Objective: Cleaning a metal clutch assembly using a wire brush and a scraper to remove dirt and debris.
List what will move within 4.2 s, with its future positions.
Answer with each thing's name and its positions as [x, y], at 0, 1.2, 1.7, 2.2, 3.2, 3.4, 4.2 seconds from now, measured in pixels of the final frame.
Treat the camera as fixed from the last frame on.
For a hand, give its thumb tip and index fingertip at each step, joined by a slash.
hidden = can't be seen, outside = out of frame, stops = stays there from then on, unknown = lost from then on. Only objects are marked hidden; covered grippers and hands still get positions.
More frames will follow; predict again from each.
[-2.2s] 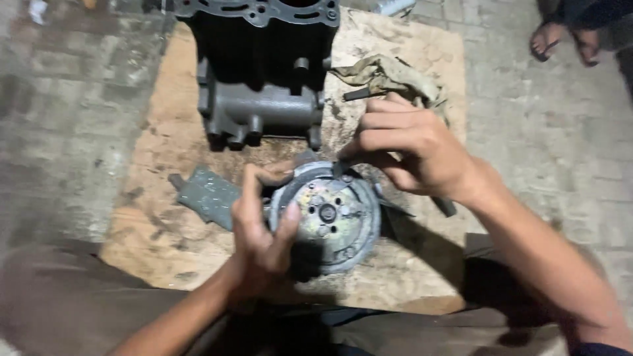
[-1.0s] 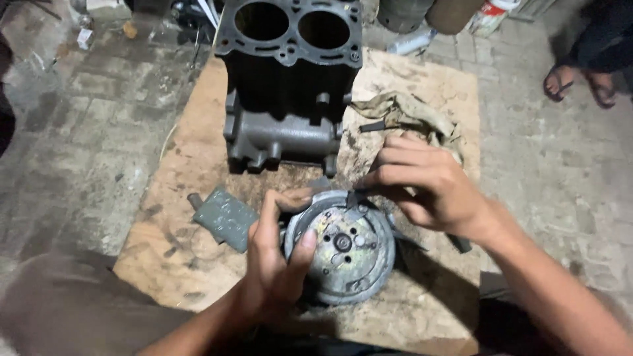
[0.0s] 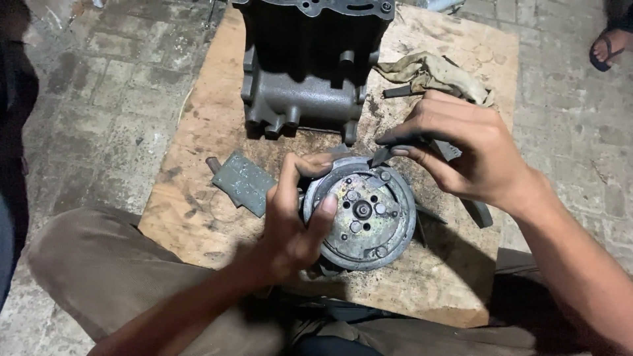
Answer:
right hand: [394, 155]/[388, 143] [405, 162]/[380, 148] [409, 157]/[386, 152] [405, 157]/[387, 153] [404, 155]/[388, 150] [405, 155]/[386, 153] [410, 157]/[387, 150]

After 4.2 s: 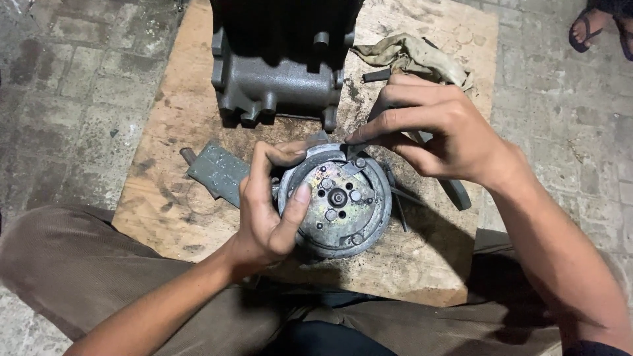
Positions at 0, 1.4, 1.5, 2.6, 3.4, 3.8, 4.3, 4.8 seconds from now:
right hand: [388, 149]/[363, 143] [388, 137]/[371, 138] [384, 140]/[367, 138] [392, 139]/[365, 138] [381, 144]/[368, 139] [385, 140]/[369, 138] [380, 141]/[363, 141] [380, 136]/[356, 136]

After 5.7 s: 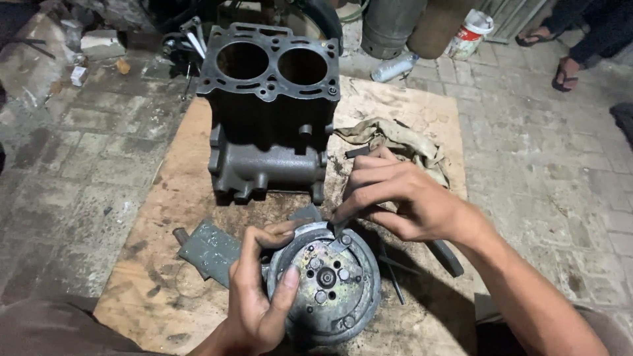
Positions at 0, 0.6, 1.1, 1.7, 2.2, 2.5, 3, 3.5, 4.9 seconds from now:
flat dark scraper blade: [342, 224] [337, 228] [328, 233] [322, 227] [333, 242] [333, 237] [337, 238] [325, 237] [337, 249]
left hand: [292, 277]/[286, 249] [287, 276]/[283, 257] [273, 279]/[281, 256] [262, 286]/[281, 249] [267, 282]/[282, 249] [266, 285]/[281, 248] [267, 284]/[284, 247] [270, 282]/[282, 251] [275, 284]/[285, 249]
right hand: [362, 215]/[340, 223] [366, 224]/[337, 229] [357, 224]/[332, 230] [337, 231]/[325, 219] [346, 239]/[334, 237] [350, 237]/[336, 236] [350, 237]/[338, 239] [345, 238]/[327, 234] [357, 262]/[341, 252]

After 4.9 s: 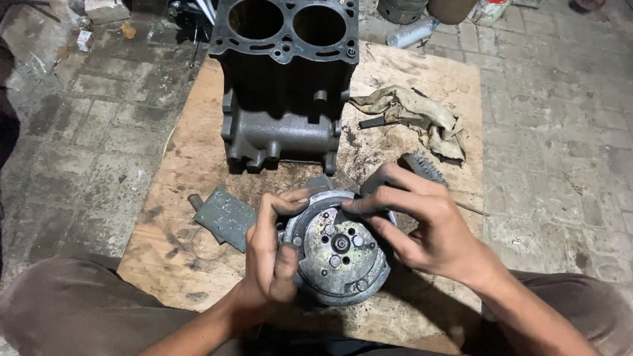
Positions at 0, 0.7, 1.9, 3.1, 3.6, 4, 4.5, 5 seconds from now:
round metal clutch assembly: [339, 244] [337, 243] [342, 245] [346, 246] [348, 247] [347, 251] stops
flat dark scraper blade: [350, 215] [349, 218] [354, 220] [353, 222] [354, 221] [351, 221] [354, 227] [356, 223]
right hand: [370, 228]/[355, 218] [371, 232]/[352, 214] [374, 230]/[352, 216] [380, 230]/[356, 214] [381, 233]/[354, 210] [375, 233]/[362, 209] [380, 244]/[364, 224] [377, 240]/[364, 223]

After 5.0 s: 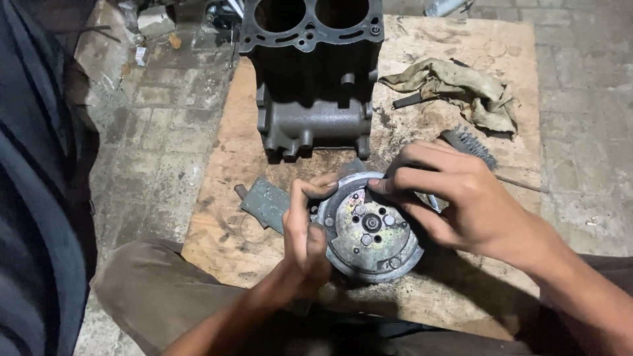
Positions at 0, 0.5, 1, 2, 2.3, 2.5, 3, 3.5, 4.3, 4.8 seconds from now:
flat dark scraper blade: [381, 196] [381, 199] hidden hidden hidden hidden [404, 163] [378, 213] [398, 192] [420, 205]
left hand: [316, 227]/[330, 196] [314, 230]/[329, 196] [317, 226]/[329, 195] [315, 230]/[330, 194] [314, 232]/[327, 193] [314, 233]/[328, 194] [344, 216]/[333, 180] [367, 230]/[357, 220] [343, 206]/[342, 203] [351, 226]/[363, 186]
right hand: [403, 210]/[388, 196] [401, 213]/[392, 198] [387, 217]/[374, 200] [395, 200]/[378, 195] [399, 197]/[376, 194] [402, 200]/[384, 196] [434, 176]/[417, 155] [412, 223]/[402, 202] [425, 196]/[421, 185] [446, 215]/[433, 193]

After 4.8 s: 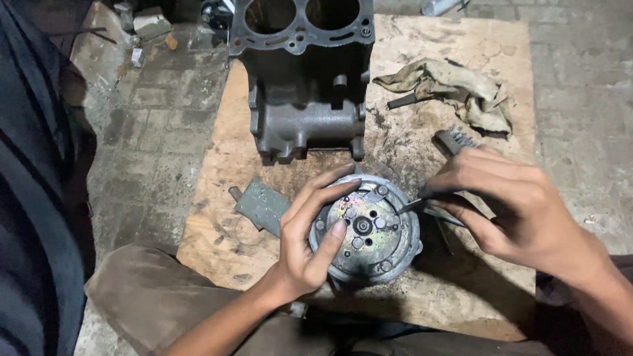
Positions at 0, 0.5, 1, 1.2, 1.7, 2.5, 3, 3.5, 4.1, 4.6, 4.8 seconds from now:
round metal clutch assembly: [363, 227] [368, 226] [369, 228] [369, 228] [375, 227] [380, 238] stops
flat dark scraper blade: [416, 204] [430, 230] [445, 220] [444, 217] [441, 174] [408, 202] [412, 208] stops
left hand: [345, 228]/[357, 187] [350, 231]/[361, 186] [331, 236]/[358, 174] [306, 222]/[353, 174] [334, 263]/[341, 182] [373, 270]/[360, 194] [372, 266]/[361, 193] stops
right hand: [443, 214]/[430, 192] [440, 253]/[447, 219] [449, 234]/[465, 216] [440, 230]/[461, 214] [423, 185]/[438, 164] [423, 209]/[425, 199] [434, 220]/[434, 207] [428, 224]/[429, 212] [432, 223]/[431, 209] [437, 227]/[434, 218] [429, 220]/[432, 209]

